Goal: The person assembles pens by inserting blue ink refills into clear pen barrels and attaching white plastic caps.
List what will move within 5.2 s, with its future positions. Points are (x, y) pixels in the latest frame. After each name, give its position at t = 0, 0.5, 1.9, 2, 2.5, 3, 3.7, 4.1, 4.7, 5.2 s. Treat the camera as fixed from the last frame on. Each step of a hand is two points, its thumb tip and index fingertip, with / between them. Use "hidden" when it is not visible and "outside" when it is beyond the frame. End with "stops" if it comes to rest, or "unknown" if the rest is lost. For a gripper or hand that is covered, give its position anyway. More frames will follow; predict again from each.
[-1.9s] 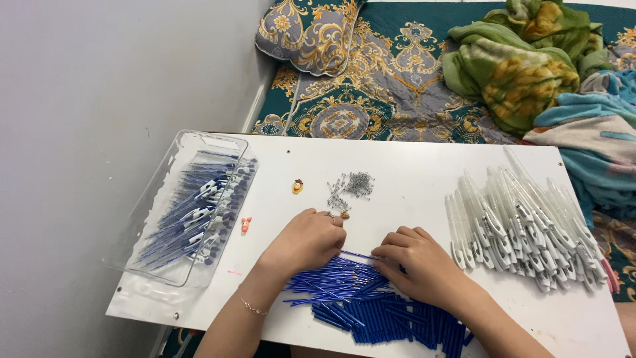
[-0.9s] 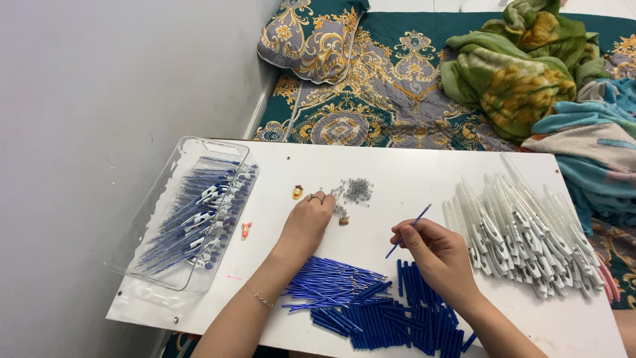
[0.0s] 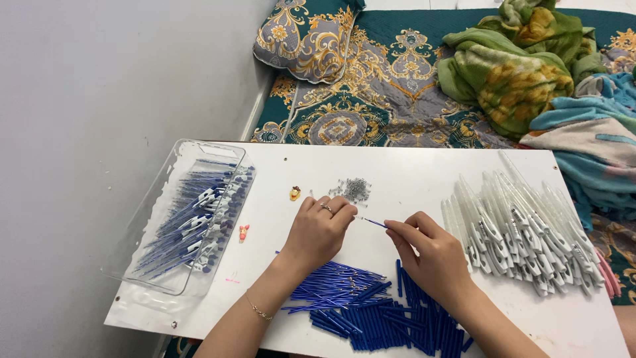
thin blue ink refill: (382, 226) (373, 231) (323, 198) (323, 198) (326, 199) hidden hidden hidden hidden hidden
clear pen barrel with white clip: hidden hidden (413, 230) (413, 230) (381, 234) (354, 222) (369, 240) (376, 245) stops
dark blue pen plunger tube: hidden hidden hidden hidden hidden hidden (399, 261) (417, 235) (402, 241) (400, 245)
left hand: (350, 213)/(350, 216) (363, 226)/(361, 227) (346, 209)/(350, 203) (345, 208)/(350, 204) (350, 218)/(355, 209) (351, 222)/(355, 210) (373, 240)/(374, 230) (383, 248)/(378, 237) (383, 250)/(379, 232) (385, 253)/(383, 236)
right hand: (392, 233)/(386, 223) (385, 239)/(378, 229) (424, 238)/(430, 237) (423, 239)/(431, 237) (396, 250)/(407, 251) (390, 261)/(411, 262) (397, 241)/(392, 250) (426, 236)/(423, 224) (405, 246)/(402, 236) (406, 245)/(399, 238)

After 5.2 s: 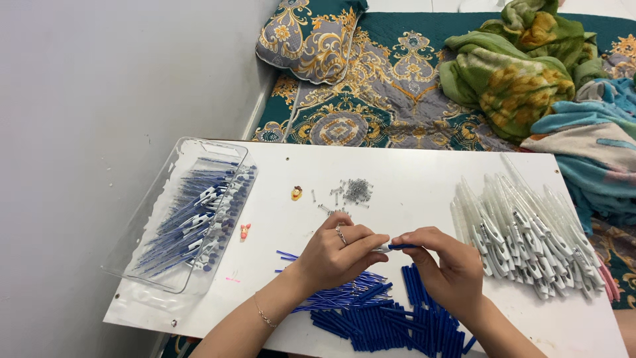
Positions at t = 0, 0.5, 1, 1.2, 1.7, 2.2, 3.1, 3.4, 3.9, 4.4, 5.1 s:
dark blue pen plunger tube: (402, 247) (401, 247) (391, 257) (389, 256) (391, 254) (396, 249) (404, 242) (403, 242) (400, 241) (397, 241) hidden
left hand: (387, 255)/(385, 237) (386, 252)/(386, 237) (385, 253)/(386, 245) (386, 253)/(384, 243) (386, 253)/(385, 242) (389, 255)/(390, 245) (380, 251)/(380, 228) (381, 253)/(383, 230) (382, 255)/(386, 232) (367, 234)/(383, 228) (194, 213)/(196, 190)
right hand: (408, 246)/(402, 240) (405, 249)/(404, 244) (412, 268)/(403, 267) (408, 268)/(399, 265) (405, 257)/(401, 259) (413, 258)/(400, 263) (410, 239)/(400, 240) (410, 242)/(400, 241) (416, 245)/(407, 244) (424, 238)/(418, 238) (384, 250)/(378, 245)

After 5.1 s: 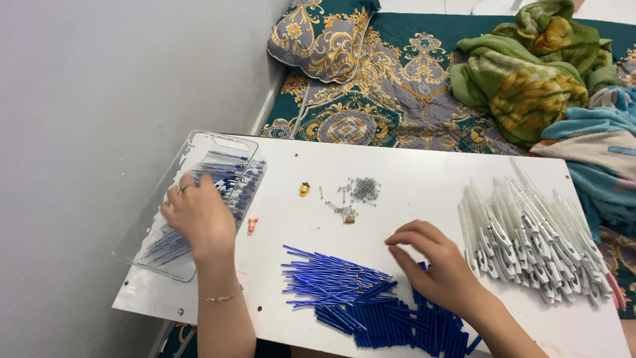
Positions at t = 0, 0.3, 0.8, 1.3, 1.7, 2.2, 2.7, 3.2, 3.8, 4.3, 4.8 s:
thin blue ink refill: hidden hidden hidden (379, 230) (406, 237) (396, 227) (393, 235) (373, 200) (322, 178) (337, 191) (340, 196)
clear pen barrel with white clip: hidden hidden hidden hidden hidden hidden hidden hidden (470, 204) (401, 254) (398, 257)
left hand: (205, 206)/(208, 183) (335, 240)/(334, 239) (311, 212)/(325, 211) (353, 212)/(355, 210) (385, 237)/(388, 236) (370, 224)/(376, 224) (374, 229)/(393, 226) (369, 222)/(370, 221) (340, 196)/(341, 197) (357, 210)/(361, 206) (361, 215)/(364, 211)
right hand: (393, 249)/(387, 244) (371, 282)/(370, 268) (381, 265)/(383, 266) (405, 238)/(404, 239) (401, 244)/(393, 237) (415, 230)/(409, 229) (399, 242)/(399, 237) (475, 220)/(491, 218) (470, 213)/(481, 216) (397, 264)/(413, 269) (395, 270)/(412, 275)

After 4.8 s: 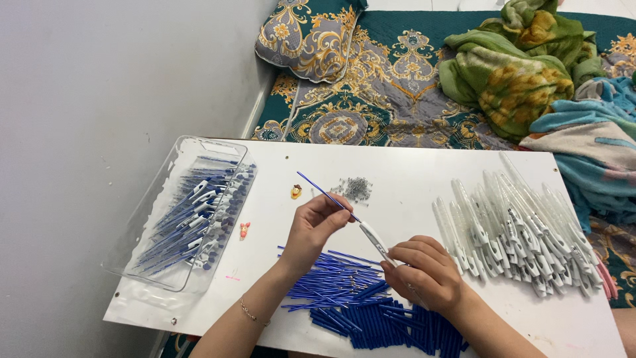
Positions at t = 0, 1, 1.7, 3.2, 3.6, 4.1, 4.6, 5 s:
clear pen barrel with white clip: (386, 255) (356, 233) (367, 254) (381, 250) (380, 249) (382, 249) (386, 235) (384, 233)
dark blue pen plunger tube: hidden hidden (442, 276) (407, 246) (401, 244) (396, 246) (414, 232) (414, 230)
left hand: (348, 213)/(351, 210) (352, 219)/(356, 208) (375, 252)/(370, 250) (383, 260)/(398, 239) (385, 259)/(395, 236) (386, 262)/(394, 242) (372, 240)/(373, 230) (371, 238)/(372, 228)
right hand: (383, 267)/(399, 272) (449, 276)/(460, 279) (451, 286)/(466, 288) (405, 247)/(401, 247) (410, 246)/(396, 237) (401, 248)/(389, 238) (420, 234)/(409, 224) (417, 236)/(408, 223)

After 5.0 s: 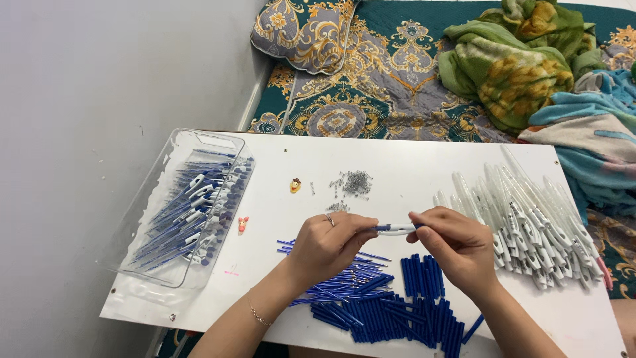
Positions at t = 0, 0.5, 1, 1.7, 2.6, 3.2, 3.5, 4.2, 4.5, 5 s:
thin blue ink refill: (318, 232) (318, 232) (318, 232) (333, 228) (345, 226) (446, 232) (430, 237) (444, 248) stops
left hand: (373, 234)/(374, 223) (169, 212)/(177, 188) (304, 227)/(314, 227) (299, 220)/(311, 216) (323, 224)/(329, 216) (411, 203)/(407, 205) (392, 196)/(391, 193) (398, 204)/(398, 202) (395, 203)/(398, 202) (402, 211)/(404, 208)
right hand: (420, 231)/(410, 218) (406, 240)/(398, 220) (392, 241)/(382, 239) (391, 243)/(381, 238) (388, 243)/(380, 242) (439, 206)/(427, 205) (418, 229)/(413, 225) (425, 234)/(419, 234) (426, 236)/(420, 235) (426, 233)/(422, 230)

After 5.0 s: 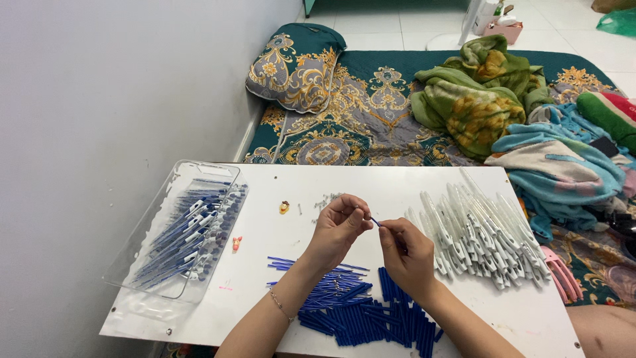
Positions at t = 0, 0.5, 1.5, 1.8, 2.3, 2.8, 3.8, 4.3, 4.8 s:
thin blue ink refill: (376, 222) (389, 216) (365, 217) (368, 217) (382, 224) hidden hidden hidden hidden
clear pen barrel with white clip: hidden hidden (411, 223) (404, 228) (449, 205) (420, 215) (380, 221) (364, 227) (376, 221)
dark blue pen plunger tube: (444, 330) (444, 330) (444, 330) (444, 330) (444, 330) (444, 330) (444, 330) (443, 333) (423, 220)
left hand: (362, 213)/(365, 211) (392, 231)/(392, 226) (369, 212)/(365, 210) (374, 212)/(369, 210) (386, 229)/(383, 225) (390, 234)/(387, 216) (386, 229)/(385, 224) (380, 225)/(385, 211) (365, 214)/(377, 209)
right hand: (383, 231)/(380, 229) (397, 233)/(393, 226) (406, 228)/(420, 225) (404, 234)/(417, 236) (475, 201)/(470, 197) (435, 204)/(441, 197) (390, 220)/(391, 219) (460, 342)/(442, 334) (426, 237)/(416, 213)

